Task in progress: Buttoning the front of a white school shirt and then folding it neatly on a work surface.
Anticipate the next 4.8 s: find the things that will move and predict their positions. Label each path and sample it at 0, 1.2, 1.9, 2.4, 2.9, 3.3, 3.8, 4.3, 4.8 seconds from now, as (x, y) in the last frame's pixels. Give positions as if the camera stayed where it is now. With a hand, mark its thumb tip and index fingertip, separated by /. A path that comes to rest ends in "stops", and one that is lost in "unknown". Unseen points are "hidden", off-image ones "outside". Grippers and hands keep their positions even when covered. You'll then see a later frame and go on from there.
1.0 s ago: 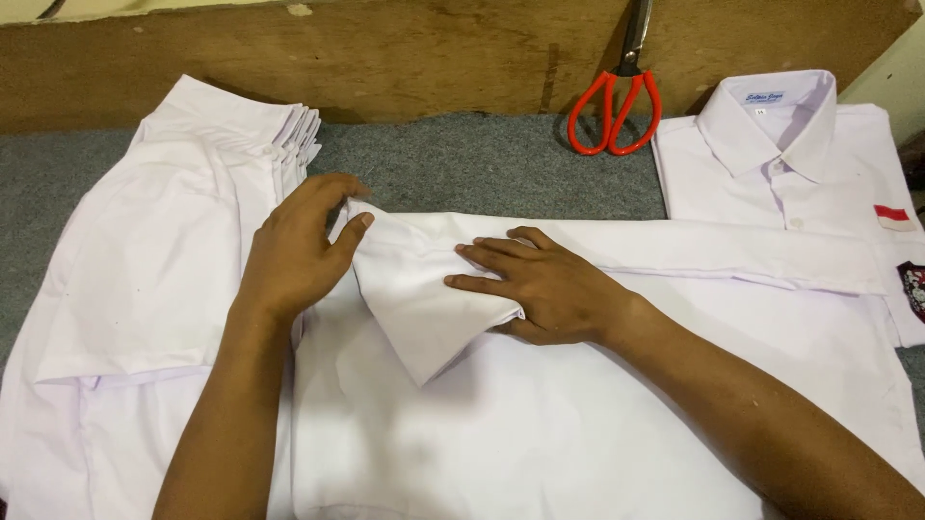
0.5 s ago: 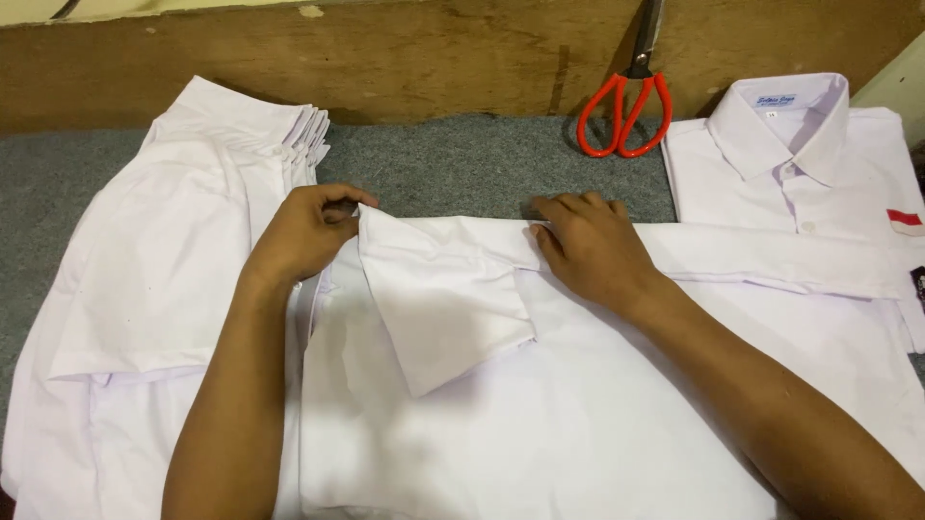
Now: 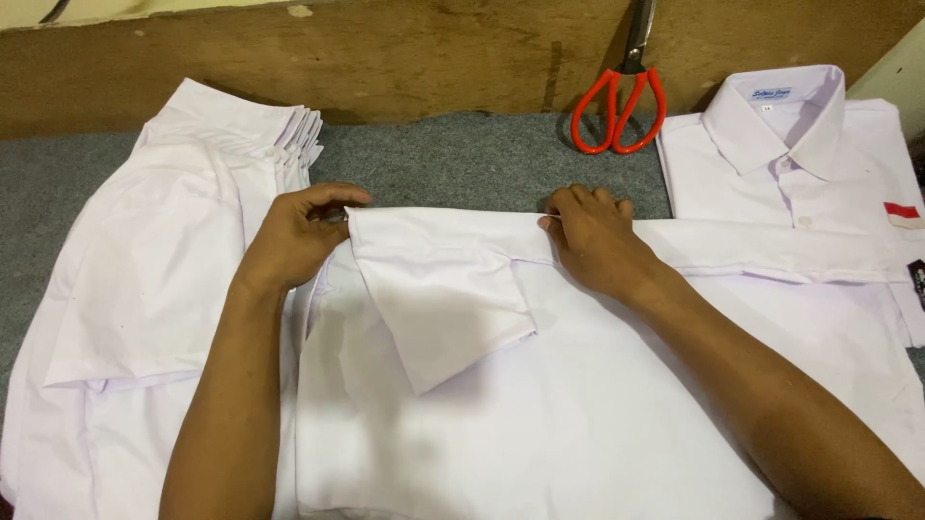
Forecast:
left hand: (361, 223)/(370, 203) (370, 220)/(362, 215) (370, 218)/(360, 208) (371, 229)/(361, 200) (424, 311)/(428, 320) (390, 194)/(378, 188) (375, 211)/(378, 218) (455, 292)/(451, 202) (449, 315)/(439, 203)
right hand: (551, 224)/(552, 217) (786, 203)/(825, 216) (870, 244)/(876, 252) (909, 268)/(903, 262) (708, 290)/(697, 251) (578, 208)/(574, 200) (586, 202)/(618, 213) (678, 196)/(708, 209) (670, 216)/(683, 186)

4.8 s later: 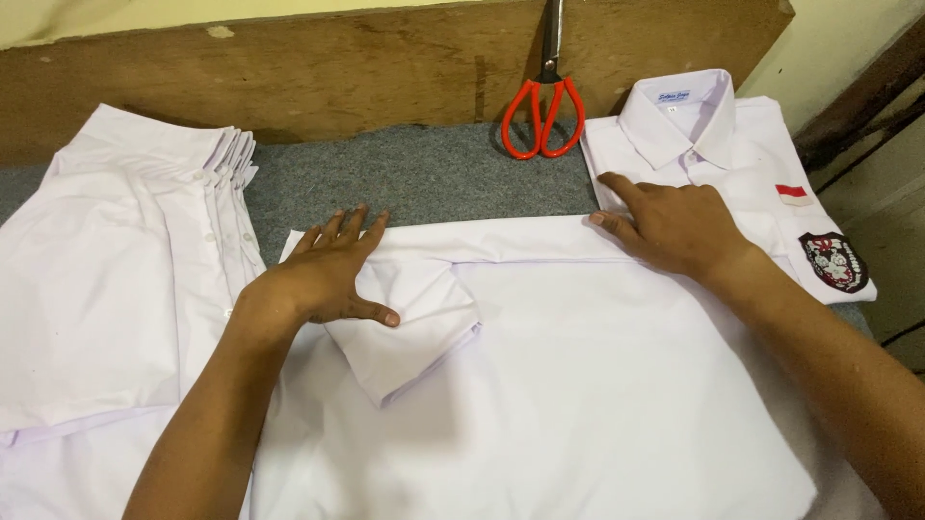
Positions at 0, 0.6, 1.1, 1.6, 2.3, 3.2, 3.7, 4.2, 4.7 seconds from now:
left hand: (400, 329)/(381, 219) (392, 333)/(385, 215) (391, 331)/(383, 214) (393, 333)/(386, 213) (390, 337)/(387, 212) (385, 279)/(332, 231) (300, 229)/(295, 244) (320, 226)/(293, 215) (429, 341)/(427, 333)
right hand: (598, 213)/(608, 185) (723, 170)/(758, 171) (750, 219)/(772, 215) (786, 191)/(801, 192) (752, 226)/(763, 207) (684, 266)/(720, 218) (666, 265)/(696, 202) (658, 278)/(684, 218) (655, 274)/(671, 218)

